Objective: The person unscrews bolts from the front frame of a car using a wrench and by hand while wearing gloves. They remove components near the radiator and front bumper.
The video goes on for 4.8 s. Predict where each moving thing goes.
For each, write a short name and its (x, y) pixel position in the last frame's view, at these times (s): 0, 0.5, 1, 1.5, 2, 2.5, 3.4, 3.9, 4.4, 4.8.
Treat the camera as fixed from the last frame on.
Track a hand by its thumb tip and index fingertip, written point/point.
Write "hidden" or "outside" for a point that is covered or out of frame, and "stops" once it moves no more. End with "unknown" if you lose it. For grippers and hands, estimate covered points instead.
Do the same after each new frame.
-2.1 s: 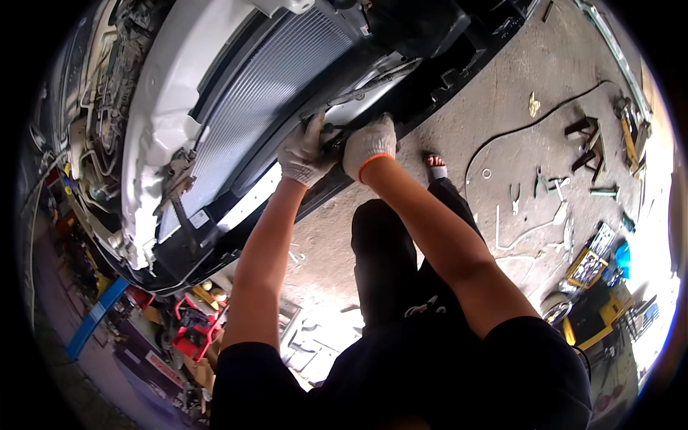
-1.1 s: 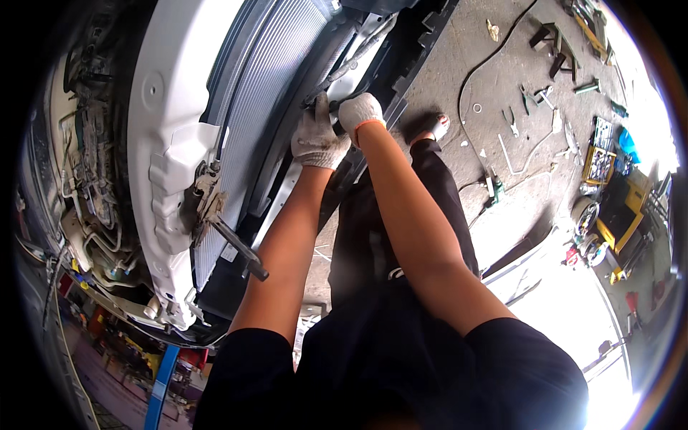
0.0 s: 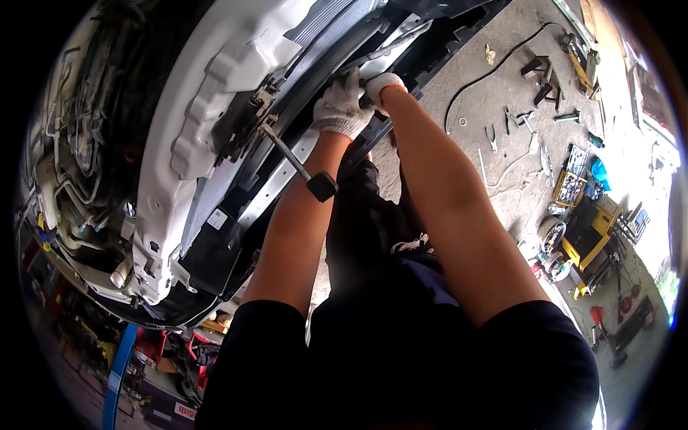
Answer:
slim metal wrench: (368, 95) (370, 96) (363, 105) (353, 118) (356, 117) (366, 106) (384, 89) (372, 103) (373, 87) (372, 84)
left hand: (377, 108)/(354, 67) (375, 107)/(352, 67) (361, 100)/(347, 69) (365, 105)/(343, 69) (362, 106)/(340, 69) (360, 105)/(339, 74) (363, 104)/(347, 68) (357, 101)/(344, 69) (361, 103)/(345, 67) (367, 102)/(351, 65)
right hand: (375, 96)/(376, 93) (378, 86)/(378, 88) (351, 123)/(352, 117) (335, 137)/(338, 129) (338, 149)/(336, 141) (363, 109)/(365, 103) (401, 71)/(402, 75) (371, 108)/(375, 102) (394, 68)/(396, 66) (387, 58)/(387, 57)

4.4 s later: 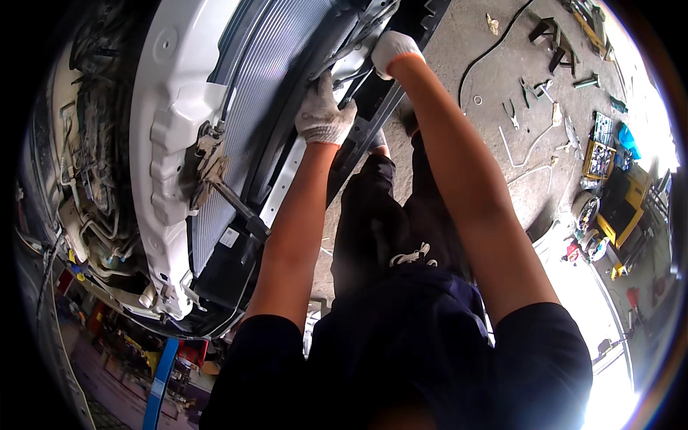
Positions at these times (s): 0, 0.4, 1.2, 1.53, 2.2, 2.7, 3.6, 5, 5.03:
slim metal wrench: (362, 82) (368, 77) (370, 89) (349, 99) (346, 108) (344, 115) (367, 77) (351, 88) (351, 87)
right hand: (380, 58)/(383, 55) (377, 47)/(378, 46) (382, 78)/(392, 79) (350, 101)/(359, 101) (319, 138)/(323, 134) (334, 151)/(338, 141) (385, 50)/(386, 47) (371, 89)/(368, 86) (372, 89)/(369, 87)

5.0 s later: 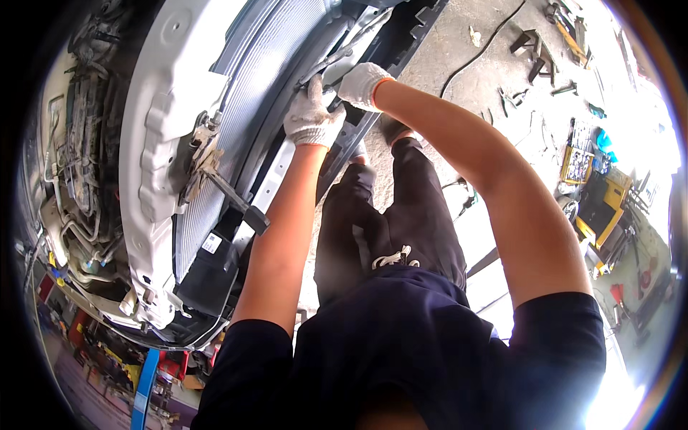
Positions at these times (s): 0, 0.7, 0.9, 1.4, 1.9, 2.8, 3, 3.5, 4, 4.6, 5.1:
slim metal wrench: (338, 94) (337, 99) (338, 102) (340, 112) (346, 101) (356, 82) (360, 81) (343, 96) (341, 98) (342, 96) (344, 92)
left hand: (342, 108)/(317, 75) (344, 104)/(319, 75) (331, 96)/(318, 78) (346, 106)/(319, 75) (339, 111)/(312, 81) (341, 105)/(313, 81) stops
right hand: (358, 96)/(355, 94) (358, 105)/(357, 102) (344, 120)/(346, 113) (343, 148)/(341, 135) (319, 147)/(319, 131) (356, 96)/(356, 89) (357, 116)/(352, 93) (355, 101)/(354, 97) (349, 91)/(342, 89) (357, 99)/(351, 92) (363, 95)/(359, 95)

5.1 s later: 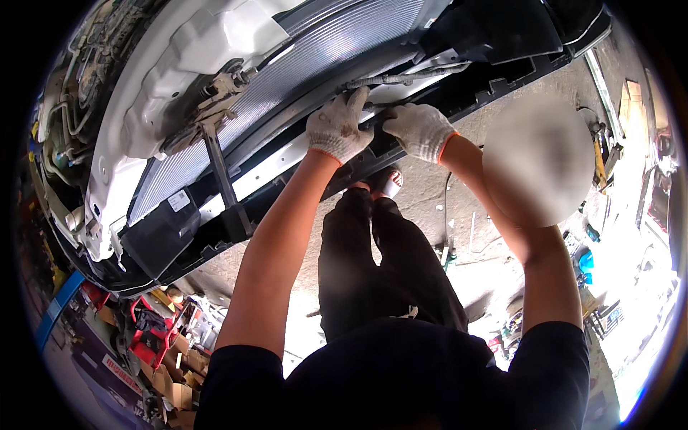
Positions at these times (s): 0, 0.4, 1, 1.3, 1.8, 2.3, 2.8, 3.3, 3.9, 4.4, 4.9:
slim metal wrench: (381, 116) hidden hidden hidden hidden hidden hidden hidden hidden hidden (386, 133)
left hand: (369, 126)/(363, 90) (361, 127)/(356, 90) (375, 123)/(362, 106) (401, 120)/(389, 95) (379, 120)/(367, 99) (375, 121)/(366, 98) (386, 125)/(382, 90) (378, 126)/(371, 95) (377, 124)/(367, 100) (377, 118)/(374, 96) (379, 130)/(373, 85)
right hand: (397, 128)/(393, 126) (391, 139)/(389, 135) (370, 140)/(372, 132) (395, 128)/(396, 116) (373, 112)/(381, 110) (376, 116)/(383, 115) (382, 99)/(388, 99) (382, 146)/(378, 134) (386, 143)/(379, 135) (378, 137)/(380, 134) (391, 157)/(389, 145)

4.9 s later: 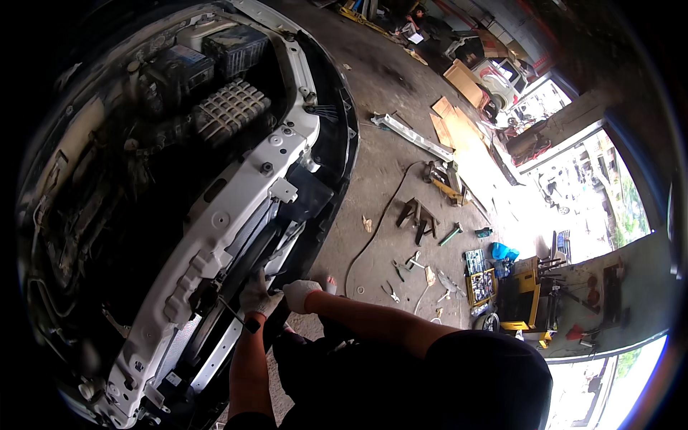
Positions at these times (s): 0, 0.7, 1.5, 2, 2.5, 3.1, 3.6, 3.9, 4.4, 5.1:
left hand: (274, 291)/(257, 267) (266, 298)/(246, 275) (269, 298)/(253, 272) (265, 293)/(253, 272) (266, 296)/(250, 274) (274, 297)/(253, 272) (269, 296)/(250, 273) (265, 298)/(250, 270) (262, 290)/(252, 271) (271, 291)/(254, 276)
right hand: (289, 301)/(284, 296) (287, 295)/(277, 297) (285, 290)/(278, 288) (262, 309)/(264, 306) (293, 250)/(283, 263) (290, 278)/(283, 288) (252, 309)/(256, 305) (261, 317)/(264, 312) (253, 316)/(258, 312) (292, 258)/(280, 275)

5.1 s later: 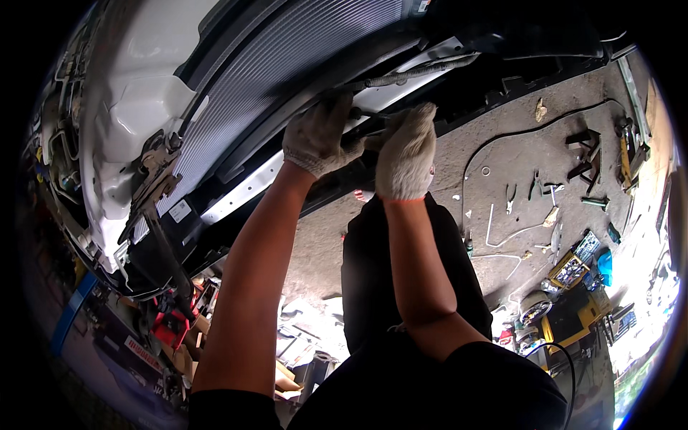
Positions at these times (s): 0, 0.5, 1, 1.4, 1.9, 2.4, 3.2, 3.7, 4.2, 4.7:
slim metal wrench: (376, 133) (341, 155) (353, 145) (362, 138) (374, 129) (362, 138) (341, 153) (341, 147) (372, 117) (373, 129)
left hand: (367, 132)/(349, 97) (360, 133)/(344, 85) (360, 136)/(345, 85) (350, 135)/(341, 86) (356, 133)/(344, 97) (357, 131)/(344, 90) (357, 140)/(347, 90) (353, 137)/(341, 92) (354, 132)/(340, 96) (359, 135)/(346, 96)
right hand: (429, 106)/(391, 121) (286, 189)/(306, 178) (292, 183)/(306, 166) (313, 160)/(328, 146) (428, 95)/(404, 110) (363, 138)/(364, 137) (293, 170)/(310, 166) (297, 180)/(306, 165) (422, 86)/(403, 92) (410, 97)/(408, 102)

